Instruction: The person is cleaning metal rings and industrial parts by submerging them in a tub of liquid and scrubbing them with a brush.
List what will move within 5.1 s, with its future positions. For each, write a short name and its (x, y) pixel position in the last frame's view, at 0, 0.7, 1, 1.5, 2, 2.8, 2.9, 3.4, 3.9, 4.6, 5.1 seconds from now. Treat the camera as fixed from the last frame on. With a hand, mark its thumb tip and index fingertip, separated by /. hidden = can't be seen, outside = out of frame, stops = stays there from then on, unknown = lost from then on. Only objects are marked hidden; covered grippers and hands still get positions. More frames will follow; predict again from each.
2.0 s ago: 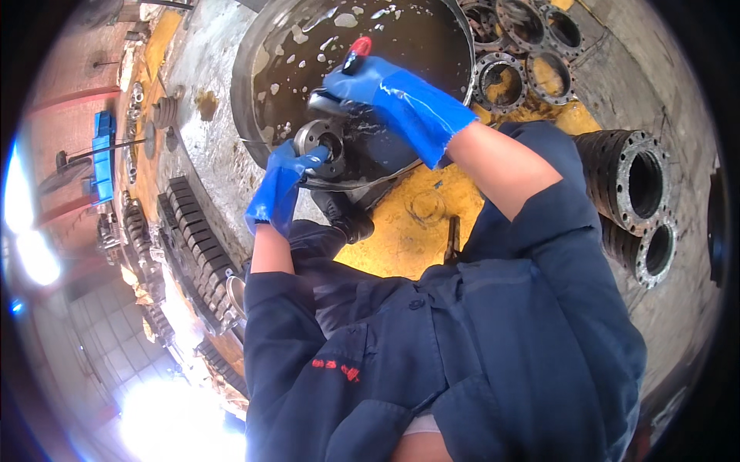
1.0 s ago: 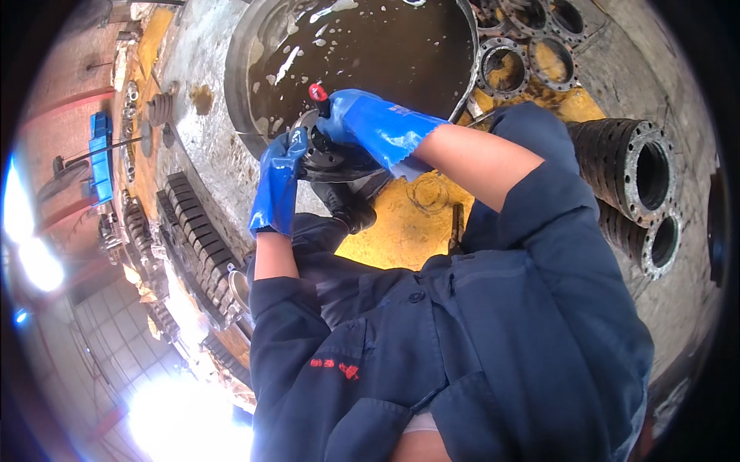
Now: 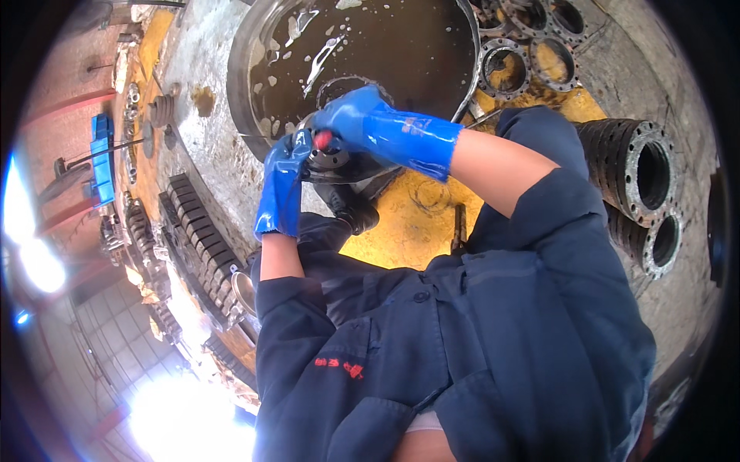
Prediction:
round steel hub with bolt holes: (324, 147) (324, 141) (325, 142) (329, 132) (327, 139) (324, 148) (323, 151) (311, 147) (322, 142) (319, 148) (322, 143)
brush with red-tipped black handle: (327, 141) (363, 87) (344, 116) (365, 82) (343, 87) (350, 99) (350, 93) (310, 99) (353, 92) (314, 112) (355, 90)
left hand: (307, 134)/(306, 140) (304, 133)/(304, 138) (307, 133)/(305, 136) (327, 149)/(312, 133) (317, 150)/(310, 124) (325, 141)/(321, 134) (325, 145)/(316, 135) (327, 156)/(312, 129) (321, 152)/(319, 135) (322, 150)/(319, 133) (306, 131)/(306, 135)
right hand: (322, 139)/(320, 131) (351, 94)/(362, 98) (331, 131)/(339, 127) (355, 83)/(366, 79) (324, 95)/(338, 98) (341, 101)/(352, 97) (344, 94)/(357, 87) (304, 102)/(315, 108) (344, 90)/(352, 89) (311, 114)/(312, 110) (338, 88)/(349, 96)

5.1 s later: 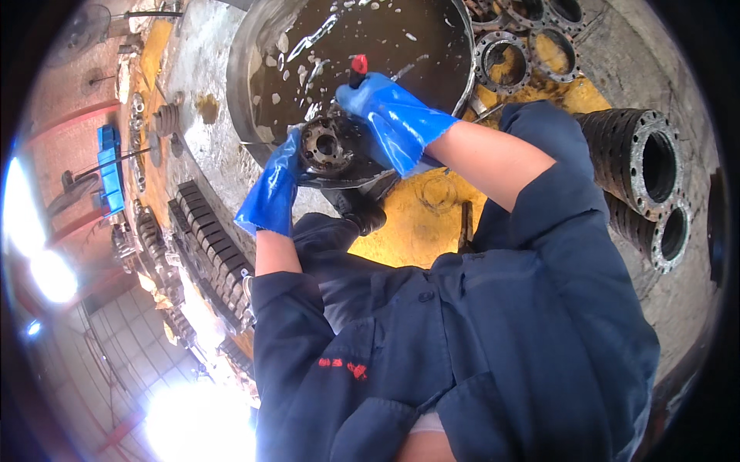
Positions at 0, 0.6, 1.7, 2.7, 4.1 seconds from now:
brush with red-tipped black handle: (355, 92) (352, 129) (324, 113) stops
left hand: (309, 135)/(310, 138) (297, 129)/(309, 134) stops
right hand: (338, 91)/(350, 98) (343, 134)/(354, 134) (314, 124)/(306, 117) (312, 118)/(311, 112) (317, 116)/(314, 111)

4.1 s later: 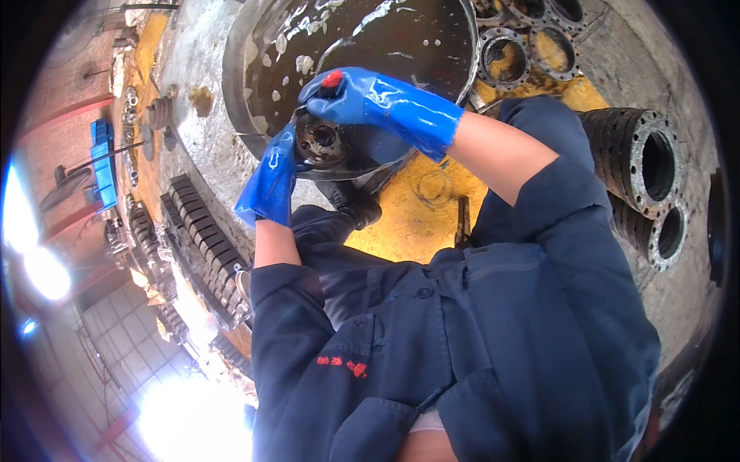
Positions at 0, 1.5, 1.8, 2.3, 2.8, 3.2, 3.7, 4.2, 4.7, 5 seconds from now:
round steel hub with bolt holes: (323, 137) hidden hidden hidden (329, 135) (327, 137) (325, 132) (327, 137) (315, 121) (316, 126)
brush with red-tipped black handle: (324, 97) (339, 110) (344, 132) (329, 125) (360, 82) (325, 92) (329, 91) (320, 84) (342, 53) (352, 75)
right hand: (318, 104)/(313, 99) (331, 113)/(335, 118) (338, 145)/(328, 136) (326, 133)/(325, 123) (343, 92)/(350, 95) (314, 99)/(321, 96) (313, 102)/(317, 100) (307, 93)/(308, 98) (327, 64)/(338, 68) (338, 86)/(357, 83)

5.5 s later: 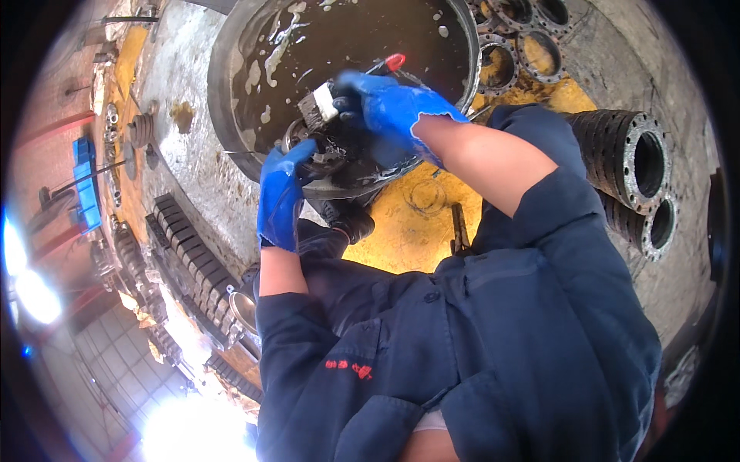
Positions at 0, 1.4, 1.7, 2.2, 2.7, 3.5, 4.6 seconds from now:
brush with red-tipped black handle: (347, 90) (348, 125) (345, 118) (326, 98) (330, 103) (340, 100) (336, 96)
left hand: (306, 140)/(309, 135) (283, 134)/(302, 134) (284, 136)/(301, 135) (282, 137)/(299, 135) (290, 135)/(305, 133) (305, 141)/(310, 132) (296, 150)/(291, 140)
right hand: (338, 81)/(334, 90) (331, 137)/(337, 136) (333, 123)/(340, 118) (309, 105)/(322, 107) (316, 113)/(326, 112) (331, 111)/(342, 108) (325, 118)/(328, 116)

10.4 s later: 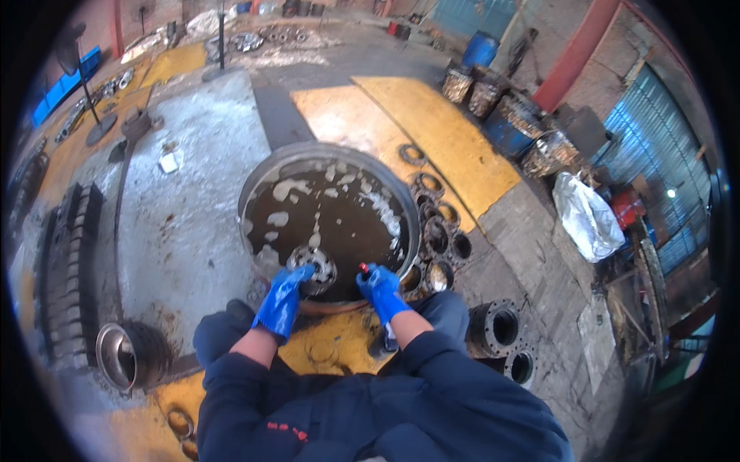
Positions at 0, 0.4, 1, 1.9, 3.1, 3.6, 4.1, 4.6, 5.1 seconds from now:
round steel hub with bolt holes: (312, 269) (312, 265) (312, 267) (300, 265) (201, 436) (190, 424) (233, 436) (228, 433) (221, 433)
brush with red-tipped black handle: (365, 274) (367, 269) (366, 272) (392, 259) (396, 252) (409, 248) (417, 245) (417, 247) (389, 264)
left hand: (313, 267)/(315, 262) (313, 263)/(314, 259) (313, 264)/(313, 258) (310, 259)/(312, 250) (272, 257)/(227, 234) (240, 330)/(213, 317) (235, 438)/(244, 436) (233, 437)/(241, 436) (216, 422)/(223, 420)
right hand: (359, 274)/(367, 272) (362, 269)/(367, 267) (361, 271)/(366, 267) (378, 263)/(380, 261) (385, 259)/(386, 256) (393, 256)/(393, 252) (400, 255)/(401, 250) (400, 256)/(401, 249) (377, 270)/(383, 270)

